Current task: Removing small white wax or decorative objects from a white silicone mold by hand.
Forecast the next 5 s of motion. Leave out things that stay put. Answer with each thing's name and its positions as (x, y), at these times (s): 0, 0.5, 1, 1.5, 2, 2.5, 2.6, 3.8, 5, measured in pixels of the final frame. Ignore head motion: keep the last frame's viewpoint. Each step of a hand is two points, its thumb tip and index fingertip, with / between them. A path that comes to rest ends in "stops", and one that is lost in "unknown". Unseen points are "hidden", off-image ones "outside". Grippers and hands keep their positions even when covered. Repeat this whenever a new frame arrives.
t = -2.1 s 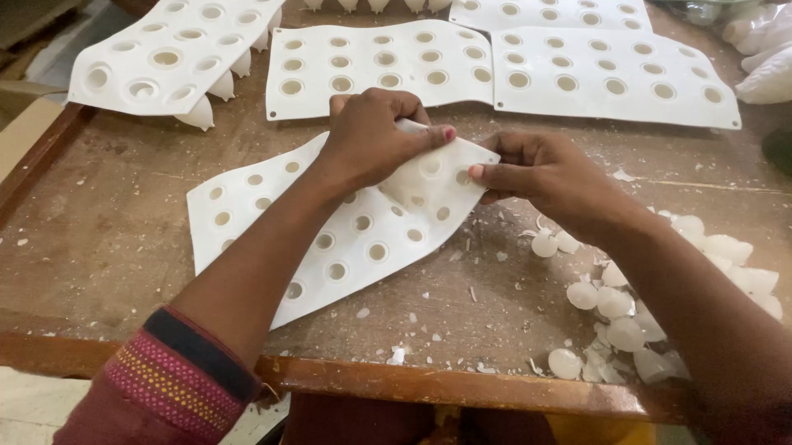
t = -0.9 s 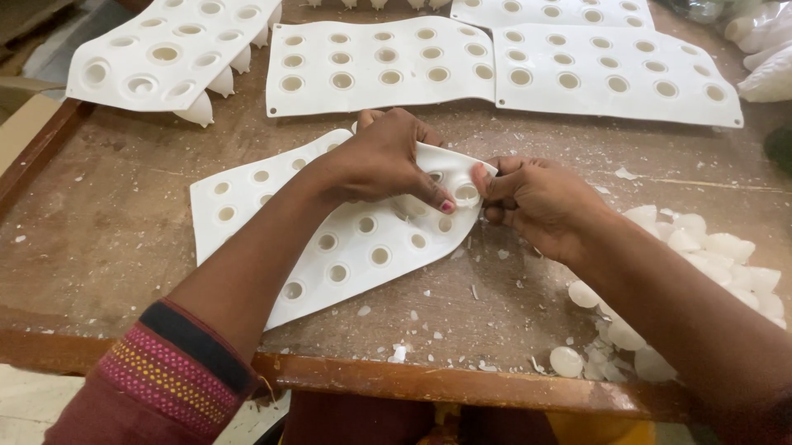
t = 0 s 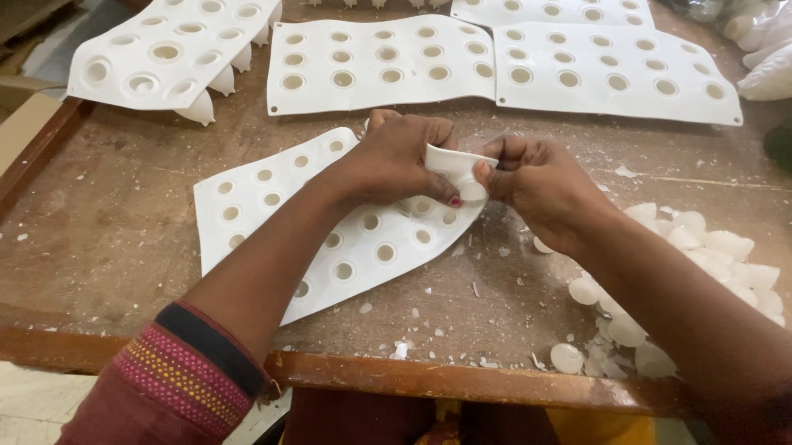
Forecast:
white silicone mold with round cavities: (351, 222) (351, 220) (348, 219) (349, 219) (348, 219) (349, 219) (351, 217) (368, 210) (380, 216)
left hand: (455, 210)/(447, 172) (453, 192)/(451, 154) (456, 171)/(448, 165) (461, 164)/(453, 170) (462, 158)/(454, 141) (443, 199)/(446, 174) (446, 197)/(453, 170) (471, 130)/(465, 34) (476, 120)/(459, 147)
right hand: (479, 167)/(472, 170) (471, 169)/(468, 141) (484, 198)/(494, 202) (475, 200)/(469, 192) (471, 197)/(470, 167) (490, 187)/(490, 186) (489, 185)/(479, 183) (462, 180)/(460, 176) (468, 181)/(464, 182)

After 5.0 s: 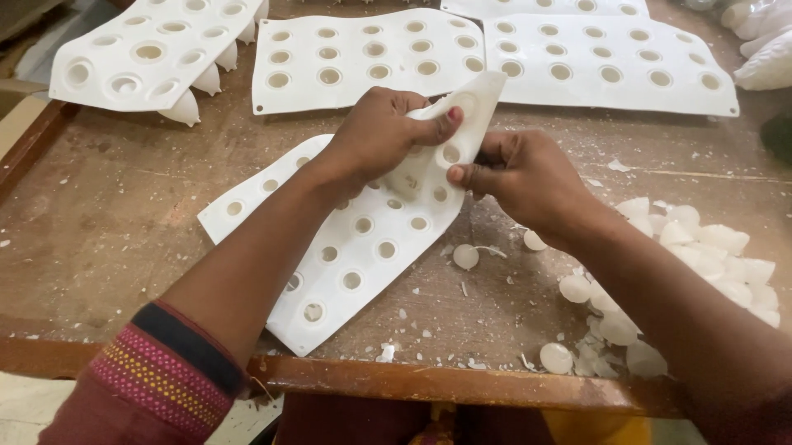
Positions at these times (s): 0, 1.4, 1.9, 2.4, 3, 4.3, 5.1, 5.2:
white silicone mold with round cavities: (369, 215) (369, 214) (368, 215) (371, 218) (368, 219) (394, 198) (407, 218) (408, 218)
small white wax piece with wick: hidden (452, 163) (457, 176) (530, 243) stops
left hand: (462, 117)/(447, 145) (460, 139)/(449, 148) (458, 153)/(453, 156) (464, 133)/(430, 120) (440, 122)/(428, 108) (418, 159)/(409, 117) (447, 132)/(443, 126) (447, 130)/(446, 128)
right hand: (456, 178)/(453, 179) (458, 171)/(448, 158) (456, 176)/(450, 176) (514, 141)/(497, 148) (478, 199)/(475, 184) (464, 148)/(468, 128) (464, 138)/(506, 68) (464, 147)/(501, 97)

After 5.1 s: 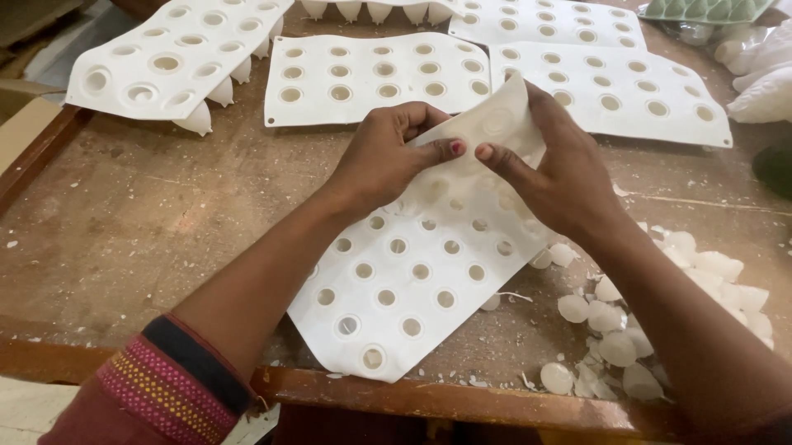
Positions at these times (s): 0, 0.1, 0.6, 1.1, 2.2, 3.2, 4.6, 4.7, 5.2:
white silicone mold with round cavities: (418, 229) (419, 229) (426, 237) (429, 240) (442, 234) (437, 245) (427, 246) (428, 243) (430, 233)
left hand: (461, 147)/(456, 141) (461, 145)/(460, 143) (471, 141)/(471, 145) (474, 139)/(476, 151) (449, 118)/(443, 135) (475, 185)/(470, 171) (457, 144)/(456, 149) (469, 137)/(464, 130) (466, 165)/(456, 136)
right hand: (477, 154)/(520, 88) (477, 161)/(513, 115) (492, 145)/(490, 145) (498, 147)/(497, 144) (611, 96)/(603, 108) (500, 158)/(490, 161) (472, 158)/(500, 131) (460, 172)/(480, 133) (563, 108)/(564, 129)

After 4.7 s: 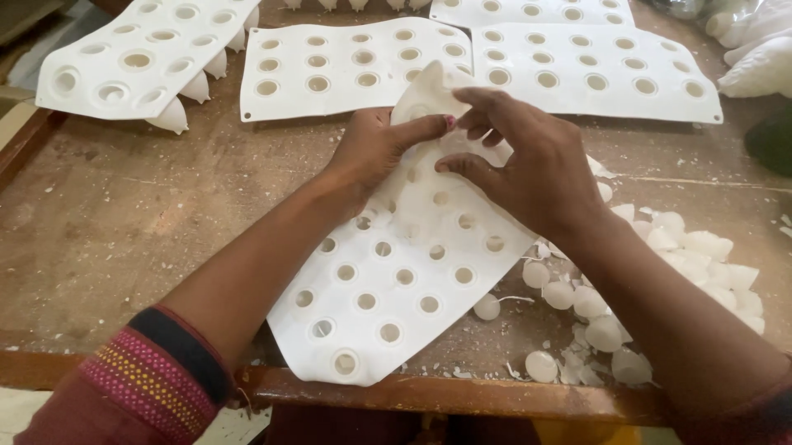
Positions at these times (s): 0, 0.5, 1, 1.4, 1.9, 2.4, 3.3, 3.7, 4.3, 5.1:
white silicone mold with round cavities: (411, 235) (413, 224) (415, 229) (413, 230) (412, 224) (409, 218) (398, 218) (401, 224) (401, 220) (400, 214)
left hand: (446, 122)/(444, 116) (445, 152)/(437, 123) (457, 194)/(447, 157) (450, 192)/(451, 160) (450, 176)/(449, 159) (442, 151)/(444, 150) (440, 183)/(432, 142) (447, 208)/(446, 164) (440, 207)/(446, 163) (442, 181)/(436, 143)
right hand: (440, 160)/(457, 117) (544, 87)/(547, 110) (478, 162)/(469, 151) (477, 156)/(462, 158) (476, 150)/(469, 144) (460, 166)/(468, 150) (468, 182)/(466, 170) (470, 173)/(464, 159) (480, 168)/(472, 148) (471, 141)/(465, 135)

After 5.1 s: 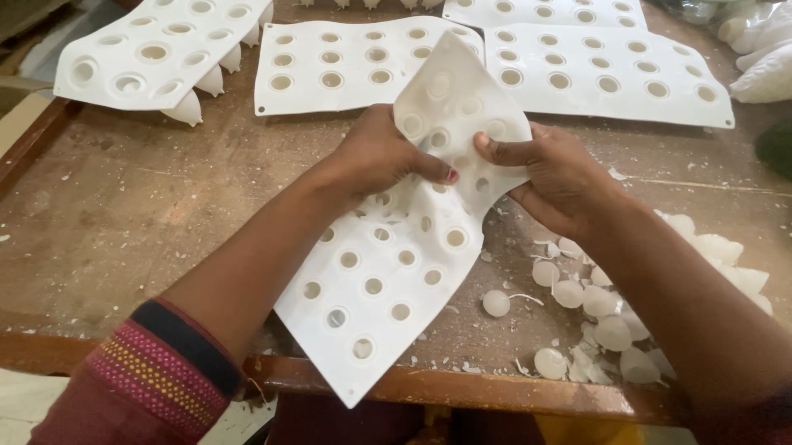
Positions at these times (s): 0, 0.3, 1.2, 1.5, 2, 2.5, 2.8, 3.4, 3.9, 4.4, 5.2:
white silicone mold with round cavities: (408, 213) (416, 208) (428, 220) (427, 221) (424, 221) (415, 230) (413, 233) (416, 235) (421, 240) (436, 244) (432, 239)
small white wax piece with wick: hidden hidden hidden hidden hidden hidden hidden (466, 151) (480, 157) (492, 157) hidden
left hand: (453, 181)/(447, 143) (456, 160)/(438, 139) (468, 147)/(465, 127) (467, 138)/(456, 137) (455, 120)/(406, 97) (481, 133)/(472, 143) (476, 133)/(450, 132) (473, 117)/(463, 126) (478, 130)/(476, 137) (494, 132)/(484, 118) (471, 125)/(446, 123)
right hand: (482, 141)/(476, 136) (479, 135)/(474, 140) (502, 128)/(489, 128) (501, 128)/(489, 131) (485, 146)/(481, 133) (479, 151)/(471, 132) (479, 142)/(469, 137) (480, 147)/(473, 133) (487, 147)/(477, 135) (492, 149)/(479, 139) (481, 131)/(468, 133)

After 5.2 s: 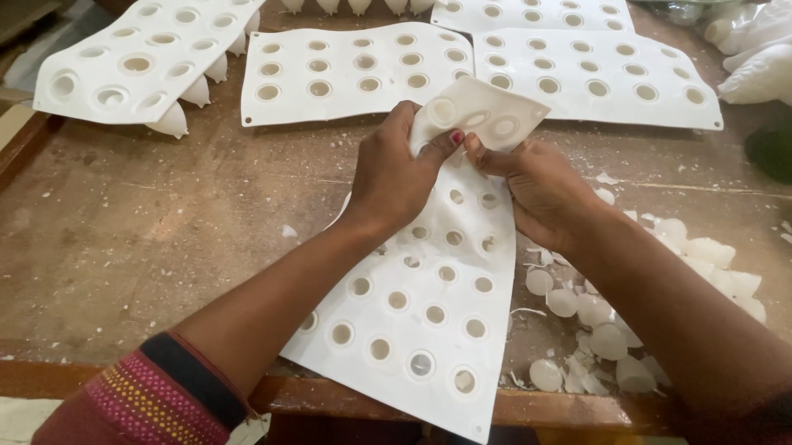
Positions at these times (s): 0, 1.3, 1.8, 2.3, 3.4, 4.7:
white silicone mold with round cavities: (424, 247) (421, 246) (414, 240) (406, 221) (414, 214) (418, 213)
small white wax piece with wick: hidden (465, 157) (446, 143) hidden hidden hidden
left hand: (460, 133)/(435, 130) (460, 131)/(456, 134) (442, 120)/(416, 120) (440, 128)/(389, 95) (394, 127)/(385, 132) (399, 131)/(395, 130)
right hand: (471, 138)/(458, 141) (478, 166)/(461, 150) (495, 116)/(522, 98) (494, 153)/(499, 139) (480, 146)/(513, 130) (429, 193)/(423, 144)

